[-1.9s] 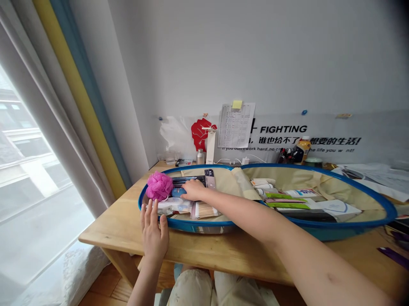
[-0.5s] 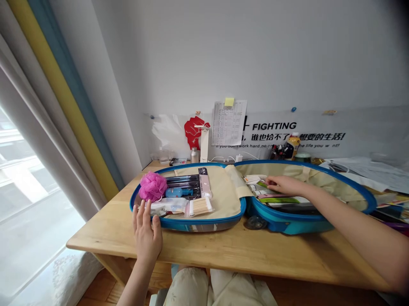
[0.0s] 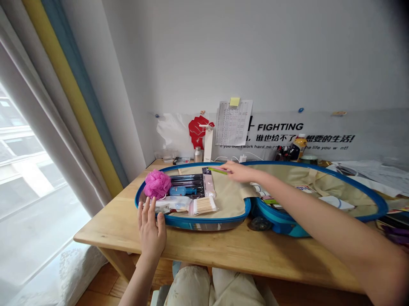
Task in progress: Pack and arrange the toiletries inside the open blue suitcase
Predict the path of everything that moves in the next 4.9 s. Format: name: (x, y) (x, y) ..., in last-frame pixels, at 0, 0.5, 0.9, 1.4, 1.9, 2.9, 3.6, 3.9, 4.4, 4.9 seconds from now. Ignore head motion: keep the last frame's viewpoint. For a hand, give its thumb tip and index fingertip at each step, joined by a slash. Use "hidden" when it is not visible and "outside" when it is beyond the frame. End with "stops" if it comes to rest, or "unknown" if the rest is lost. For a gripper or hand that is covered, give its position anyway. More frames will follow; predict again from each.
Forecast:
slim green toothbrush: (218, 171) (182, 182) (182, 183) (184, 184) (184, 184) (184, 184) hidden hidden hidden hidden
green toothbrush with pink cap: (281, 198) (281, 198) (281, 198) (281, 198) (280, 198) (280, 176) (183, 181) (179, 183) (184, 183) (184, 183)
lime green comb: (272, 202) (272, 202) (272, 202) (272, 202) (272, 202) (272, 202) (272, 202) (272, 202) (272, 202) (238, 193)
right hand: (226, 174)/(217, 170) (190, 184)/(185, 182) (190, 184)/(185, 185) (256, 179)/(253, 180) (289, 198)/(280, 192) (277, 175)/(279, 176) (194, 181)/(186, 181) (190, 183)/(183, 184) (237, 173)/(235, 174) unknown

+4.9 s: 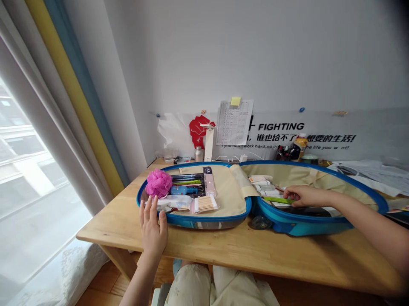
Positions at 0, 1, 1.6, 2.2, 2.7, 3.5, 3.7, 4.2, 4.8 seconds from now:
lime green comb: (249, 192) (199, 180) (181, 195) stops
small white-capped tube: (262, 183) (262, 183) (262, 183) (262, 183) (264, 187) (260, 178) (236, 161) (183, 179) (182, 179)

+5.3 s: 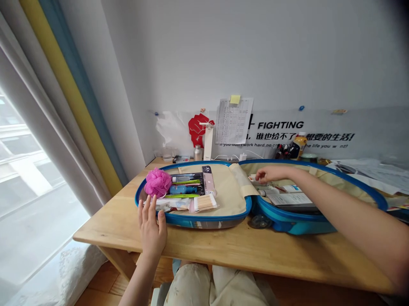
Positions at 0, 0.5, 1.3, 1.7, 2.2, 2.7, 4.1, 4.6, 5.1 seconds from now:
small white tube with dark band: (267, 191) (237, 185) (196, 176) stops
plain white tube: (275, 196) (275, 196) (275, 196) (275, 196) (275, 196) (275, 196) (197, 179) (179, 195) (180, 196)

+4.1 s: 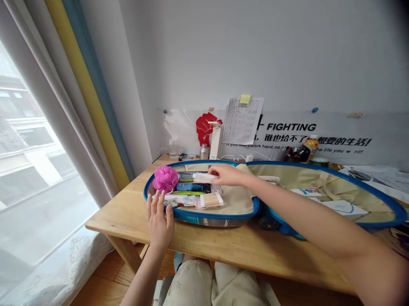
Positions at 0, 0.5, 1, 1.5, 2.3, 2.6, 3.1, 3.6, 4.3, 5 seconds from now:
plain white tube: (205, 178) (186, 192) stops
small beige stick: (267, 185) (267, 185) (267, 185) (264, 183) (196, 167) (194, 171) stops
cream-colored tube: (270, 178) (270, 178) (270, 178) (270, 178) (270, 178) (270, 178) (270, 178) (265, 178) (273, 161) (189, 178)
right hand: (214, 180)/(210, 176) (190, 191)/(189, 186) (268, 183)/(262, 178) (272, 189)/(263, 183) (203, 170)/(204, 166) (195, 173)/(195, 171) (249, 155)/(244, 156) (263, 180)/(265, 180) (272, 168)/(271, 164) (198, 180)/(185, 176)

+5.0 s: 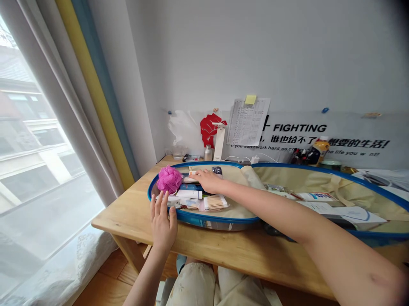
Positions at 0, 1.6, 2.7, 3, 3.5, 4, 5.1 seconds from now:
silver printed tube: (275, 188) hidden (191, 185) (192, 187) stops
white and pale green tube: (282, 195) (282, 195) (282, 195) (282, 195) (282, 195) (274, 184) (193, 174)

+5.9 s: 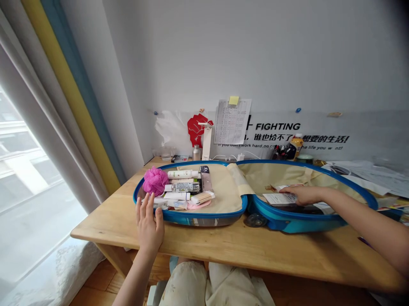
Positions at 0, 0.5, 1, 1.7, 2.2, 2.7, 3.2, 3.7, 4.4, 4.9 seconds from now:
long white carton: (283, 199) (284, 195) (223, 178) (177, 200) (183, 200) stops
black flask: (302, 209) (302, 209) (302, 209) (302, 209) (302, 209) (284, 203) (245, 162) (183, 165) stops
right hand: (302, 203)/(278, 196) (301, 197)/(282, 189) (235, 178)/(227, 168) (186, 204)/(184, 187) (292, 203)/(277, 196) (298, 210)/(283, 203) (242, 166)/(240, 156) (188, 169)/(182, 160) (223, 153)/(218, 154) (267, 187)/(267, 185)

